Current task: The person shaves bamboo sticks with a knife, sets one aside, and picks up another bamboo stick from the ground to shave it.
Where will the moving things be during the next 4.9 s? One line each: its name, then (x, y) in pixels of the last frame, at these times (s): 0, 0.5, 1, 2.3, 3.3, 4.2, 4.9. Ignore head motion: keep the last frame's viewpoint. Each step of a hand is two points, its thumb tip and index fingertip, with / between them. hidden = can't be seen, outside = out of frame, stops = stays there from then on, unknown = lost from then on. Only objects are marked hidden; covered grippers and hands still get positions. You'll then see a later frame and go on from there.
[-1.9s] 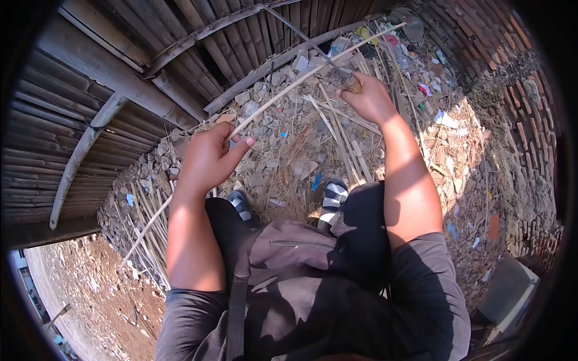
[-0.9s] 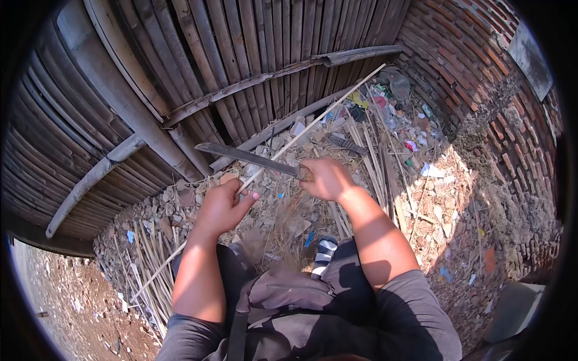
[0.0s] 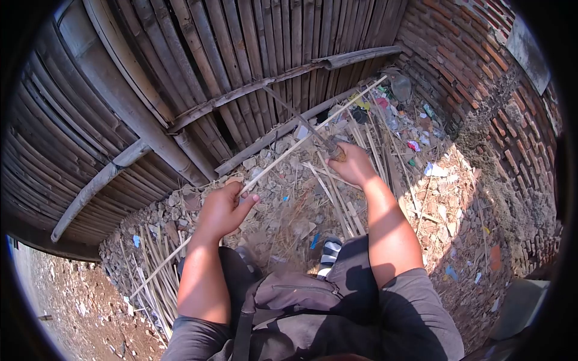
machete-style knife: (305, 124) (262, 162) (264, 158) (280, 143) (305, 122) (307, 123) (412, 140)
thin bamboo stick: (254, 180) (256, 186) (258, 182) (258, 186) (254, 184) (258, 183) (226, 177)
left hand: (258, 199)/(241, 201) (261, 201)/(243, 202) (262, 199)/(245, 201) (264, 201)/(247, 201) (260, 201)/(244, 201) (263, 202)/(249, 201) (221, 199)/(210, 203)
right hand: (326, 161)/(332, 148) (309, 184)/(311, 169) (306, 185)/(308, 169) (313, 177)/(317, 161) (329, 164)/(333, 150) (326, 163)/(332, 152) (388, 147)/(388, 152)

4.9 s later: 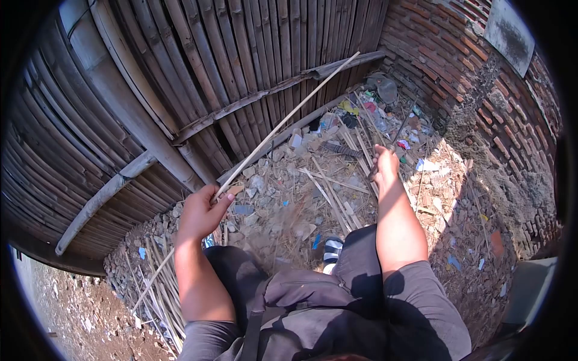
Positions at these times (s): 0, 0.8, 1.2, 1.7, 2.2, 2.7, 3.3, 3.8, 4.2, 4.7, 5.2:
machete-style knife: (397, 135) (432, 239) (399, 230) (394, 221) (403, 223) (387, 214) (426, 216) (472, 223) (480, 256) (487, 270) (454, 108)
thin bamboo stick: (232, 178) (196, 317) hidden hidden hidden hidden hidden hidden hidden hidden hidden
flat wide bamboo stick: hidden hidden (394, 208) (394, 208) (394, 208) (394, 208) (396, 194) (412, 183) (371, 187) (309, 227) (286, 182)
left hand: (229, 197)/(218, 202) (203, 329)/(187, 322) (224, 322)/(217, 321) (206, 329)/(203, 329) (194, 309)/(195, 311) (200, 335)/(198, 334) (187, 255)/(187, 255) (258, 200)/(256, 194) (330, 227)/(335, 196) (299, 286)/(288, 262) (274, 201)/(257, 206)
right hand: (375, 144)/(376, 148) (418, 262)/(421, 261) (392, 258)/(395, 256) (394, 246)/(399, 242) (397, 248)/(398, 248) (386, 242)/(389, 238) (422, 247)/(424, 244) (460, 269)/(464, 265) (463, 311)/(472, 299) (457, 333)/(466, 319) (465, 167)/(473, 160)

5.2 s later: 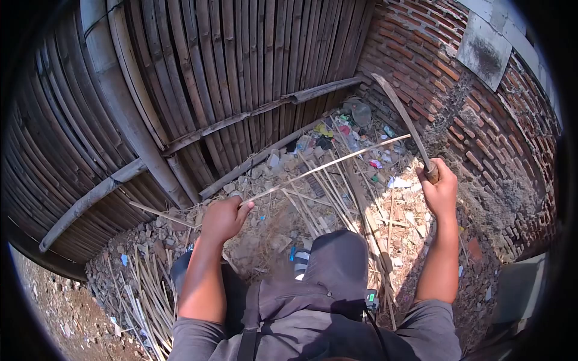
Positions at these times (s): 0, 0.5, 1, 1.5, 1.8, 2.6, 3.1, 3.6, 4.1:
machete-style knife: (408, 122) (253, 173) (269, 158) (267, 161) (239, 196) (260, 170) (276, 156) (304, 136) (255, 172)
flat wide bamboo stick: (264, 194) (238, 195) (241, 204) (242, 202) (246, 201) (253, 208) (245, 201) (237, 198) (239, 197)
left hand: (253, 204)/(238, 210) (235, 199)/(225, 206) (245, 216)/(230, 218) (247, 216)/(231, 219) (251, 215)/(235, 219) (259, 220)/(242, 225) (250, 217)/(233, 220) (238, 213)/(223, 215) (242, 213)/(226, 214)
right hand: (420, 170)/(427, 164) (285, 192)/(289, 181) (292, 192)/(297, 179) (288, 193)/(292, 183) (281, 206)/(279, 193) (291, 195)/(292, 183) (300, 187)/(305, 176) (311, 174)/(318, 166) (289, 192)/(291, 179)

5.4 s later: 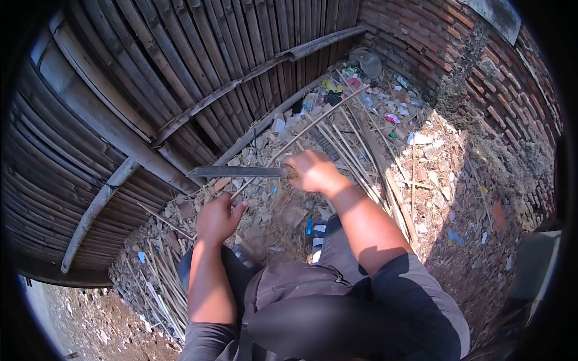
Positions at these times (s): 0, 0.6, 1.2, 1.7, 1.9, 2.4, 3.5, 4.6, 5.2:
machete-style knife: (244, 171) (240, 169) (236, 180) (229, 183) (274, 111) (233, 182) (262, 137) (290, 112) (251, 160)
flat wide bamboo stick: (248, 182) (249, 173) (253, 172) (257, 169) (242, 167) (253, 168) (264, 172) stops
left hand: (246, 204)/(230, 207) (246, 200)/(227, 203) (253, 203)/(234, 204) (261, 201)/(246, 205) (245, 204)/(234, 212) (254, 201)/(241, 204) (260, 207)/(243, 209) (254, 210)/(239, 211) (256, 205)/(242, 208)
right hand: (291, 182)/(290, 164) (290, 179)/(284, 163) (287, 181)/(282, 167) (284, 184)/(279, 169) (303, 147)/(307, 133) (286, 183)/(284, 170) (301, 166)/(302, 148) (311, 150)/(316, 135) (296, 177)/(295, 165)

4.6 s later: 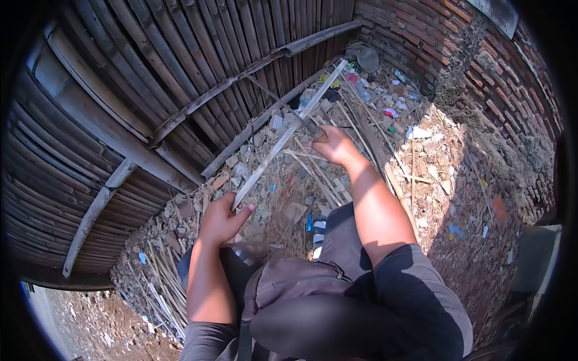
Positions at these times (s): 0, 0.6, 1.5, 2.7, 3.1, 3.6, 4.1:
machete-style knife: (287, 108) (248, 157) (248, 161) (247, 158) (248, 157) (243, 169) (249, 149)
right hand: (309, 146)/(314, 130) (294, 174)/(293, 161) (294, 173)/(292, 162) (292, 174)/(287, 160) (295, 170)/(292, 157) (291, 177)/(287, 163) (295, 168)/(291, 150)

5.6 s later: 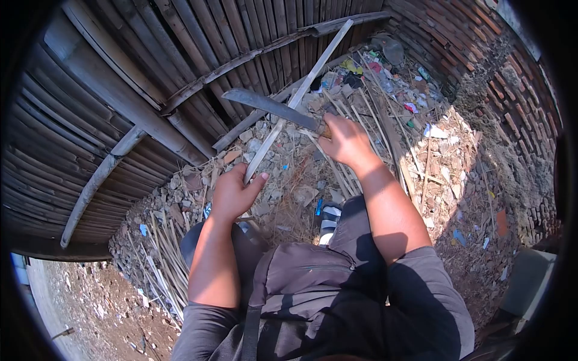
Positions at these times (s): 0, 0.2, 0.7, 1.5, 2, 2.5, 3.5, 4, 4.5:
machete-style knife: (277, 109) (271, 102) (262, 124) (252, 139) (250, 150) (247, 154) (315, 83) (288, 102) (309, 83)
flat wide bamboo stick: (266, 146) (264, 141) (270, 148) (273, 135) (278, 142) (281, 144) (280, 136) (284, 143) (282, 143)
left hand: (266, 176)/(251, 180) (266, 173)/(251, 178) (271, 177)/(254, 181) (278, 175)/(262, 177) (278, 178)/(261, 180) (282, 179)/(264, 180) (281, 176)/(262, 179) (273, 175)/(258, 177) (268, 174)/(256, 180)
right hand: (322, 138)/(326, 118) (322, 134)/(325, 116) (311, 152)/(310, 136) (308, 155)/(306, 138) (306, 159)/(300, 141) (305, 159)/(299, 142) (333, 127)/(338, 115) (324, 139)/(325, 121) (334, 124)/(342, 112)

